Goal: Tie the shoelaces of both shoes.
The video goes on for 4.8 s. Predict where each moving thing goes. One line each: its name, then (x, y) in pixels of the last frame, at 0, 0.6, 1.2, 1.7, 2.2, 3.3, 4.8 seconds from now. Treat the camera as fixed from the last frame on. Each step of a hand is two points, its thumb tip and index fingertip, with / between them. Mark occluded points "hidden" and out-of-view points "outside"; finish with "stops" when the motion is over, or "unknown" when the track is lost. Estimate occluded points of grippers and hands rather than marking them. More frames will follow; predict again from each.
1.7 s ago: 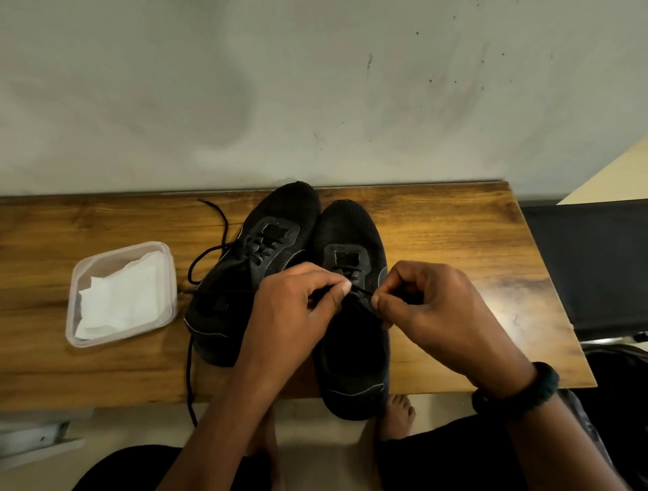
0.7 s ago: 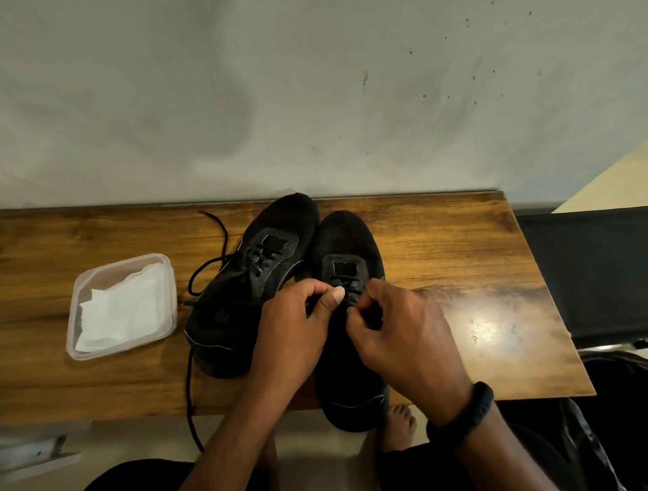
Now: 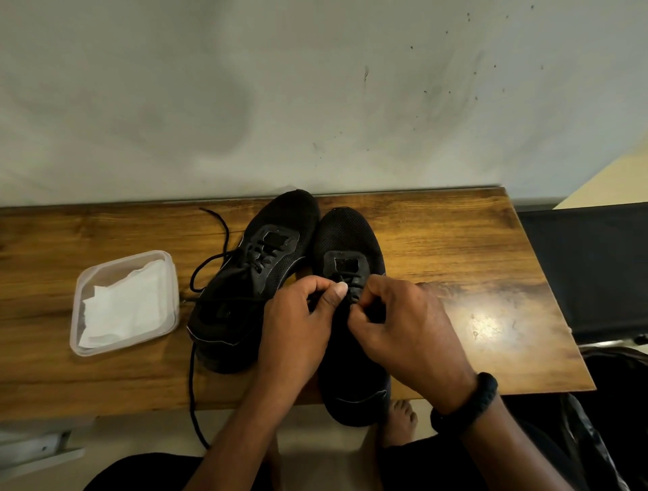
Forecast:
left hand: (340, 281)/(343, 286) (341, 291)/(343, 289) (342, 293)/(343, 291) (336, 284)/(339, 282) (340, 284)/(342, 284) (339, 293)/(352, 287) (301, 274)/(306, 267)
right hand: (350, 302)/(361, 314) (351, 302)/(363, 315) (348, 307)/(364, 321) (349, 302)/(359, 317) (344, 296)/(356, 311) (353, 306)/(362, 314) (369, 337)/(386, 347)

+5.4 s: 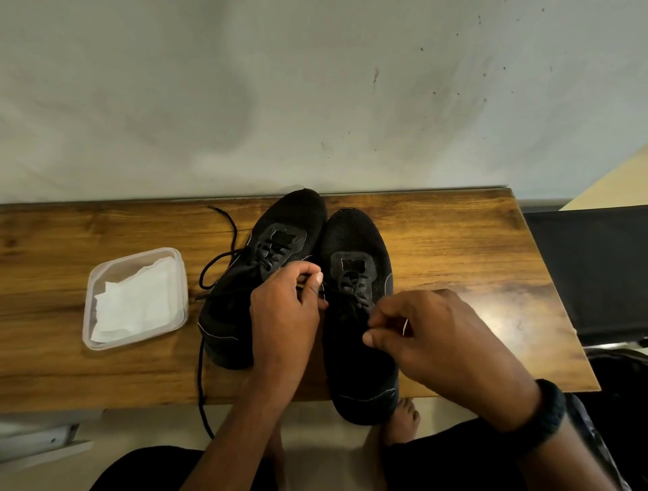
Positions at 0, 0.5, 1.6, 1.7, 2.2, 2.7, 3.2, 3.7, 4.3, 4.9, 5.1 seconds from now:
left hand: (315, 271)/(317, 262) (340, 270)/(341, 267) (366, 303)/(364, 282) (364, 309)/(363, 290) (353, 291)/(348, 287) (355, 289)/(347, 289) (352, 289)/(349, 287) (351, 289)/(351, 288) (339, 278)/(336, 263) (343, 278)/(345, 278) (321, 266)/(323, 268)
right hand: (359, 328)/(369, 332) (361, 298)/(366, 295) (422, 290)/(402, 299) (414, 288)/(394, 307) (374, 308)/(379, 317) (362, 298)/(369, 304) (355, 297)/(364, 303) (348, 296)/(359, 283) (347, 297)/(361, 296) (355, 304)/(364, 300) (357, 312)/(358, 298)

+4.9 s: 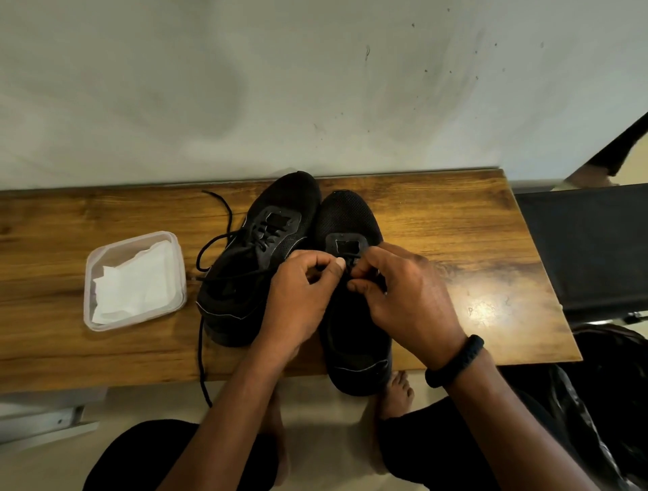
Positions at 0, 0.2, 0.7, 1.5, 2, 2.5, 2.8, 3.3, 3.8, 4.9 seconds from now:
left hand: (337, 257)/(340, 258) (316, 247)/(318, 248) (327, 253)/(327, 249) (325, 252)/(331, 265) (325, 250)/(304, 237) (323, 249)/(331, 262) (325, 253)/(330, 269) (331, 244)/(301, 220) (355, 278)/(348, 258) (354, 283)/(343, 276)
right hand: (349, 282)/(358, 278) (351, 289)/(352, 276) (349, 289)/(351, 276) (351, 292)/(351, 280) (352, 276)/(356, 283) (340, 243)/(343, 255) (404, 189)/(390, 205) (493, 162)/(470, 170) (463, 221)/(445, 225) (372, 270)/(359, 269)

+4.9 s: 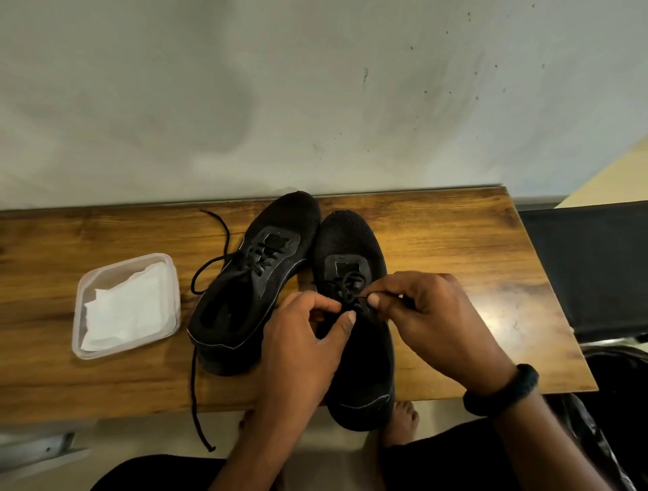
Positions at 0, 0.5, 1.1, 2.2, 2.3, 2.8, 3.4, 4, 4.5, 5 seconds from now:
left hand: (353, 310)/(341, 302) (352, 312)/(344, 302) (354, 313)/(346, 305) (352, 303)/(345, 304) (353, 303)/(344, 305) (349, 297)/(345, 284) (354, 297)/(343, 283) (348, 291)/(345, 298) (347, 287)/(346, 297) (352, 287)/(344, 296)
right hand: (372, 296)/(358, 295) (367, 304)/(357, 303) (358, 304)/(358, 308) (359, 296)/(343, 289) (360, 299)/(339, 289) (359, 297)/(350, 290) (352, 292)/(348, 288) (340, 320)/(360, 313) (347, 318)/(351, 311) (362, 319)/(371, 334)

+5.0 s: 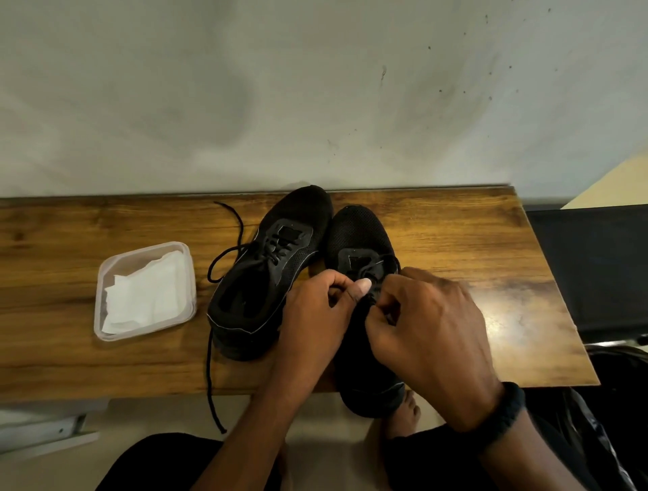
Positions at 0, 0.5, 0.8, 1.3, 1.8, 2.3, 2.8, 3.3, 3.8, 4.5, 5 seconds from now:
black sneaker with laces: (363, 310) (361, 310) (364, 310) (365, 310) (363, 310) (389, 283) (430, 254) stops
black sneaker with laces: (269, 271) (269, 271) (269, 271) (269, 271) (269, 271) (269, 271) (269, 271) (269, 271) (269, 271) (315, 286) (325, 289)
left hand: (366, 278)/(357, 288) (366, 277)/(350, 289) (366, 277)/(352, 288) (372, 287)/(355, 289) (344, 299)/(334, 264) (391, 300)/(364, 254) (426, 255)/(408, 224) (438, 262)/(412, 211) (378, 253)/(365, 215) (301, 294)/(282, 265) (306, 272)/(292, 255)
right hand: (377, 308)/(386, 322) (376, 368)/(386, 380) (384, 375)/(398, 385) (371, 359)/(393, 368) (364, 322)/(375, 264) (406, 292)/(416, 252) (449, 269)/(455, 236) (458, 271)/(459, 240) (471, 255)/(481, 224) (326, 303)/(338, 256) (326, 271)/(334, 256)

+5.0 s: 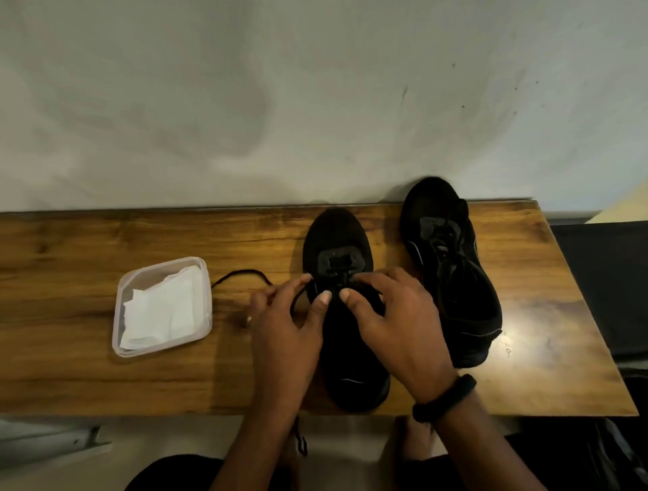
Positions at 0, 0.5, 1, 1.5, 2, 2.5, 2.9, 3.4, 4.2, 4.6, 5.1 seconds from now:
black sneaker with laces: (343, 308) (347, 308) (357, 306) (358, 306) (357, 312) (360, 313) stops
left hand: (324, 291)/(310, 272) (333, 284)/(331, 282) (290, 277)/(303, 279) (332, 284)/(335, 274) (338, 297)/(343, 292) (345, 292)/(350, 257) (344, 293)/(343, 280) (352, 286)/(346, 279) (349, 287)/(342, 279) (353, 288)/(345, 284) (322, 279)/(320, 282)
right hand: (346, 290)/(353, 274) (357, 277)/(355, 284) (502, 209)/(488, 215) (388, 267)/(380, 256) (370, 277)/(366, 279) (363, 288)/(349, 292) (362, 288)/(356, 254) (363, 281)/(354, 279) (359, 295)/(353, 272) (377, 278)/(379, 284) (467, 278)/(455, 280)

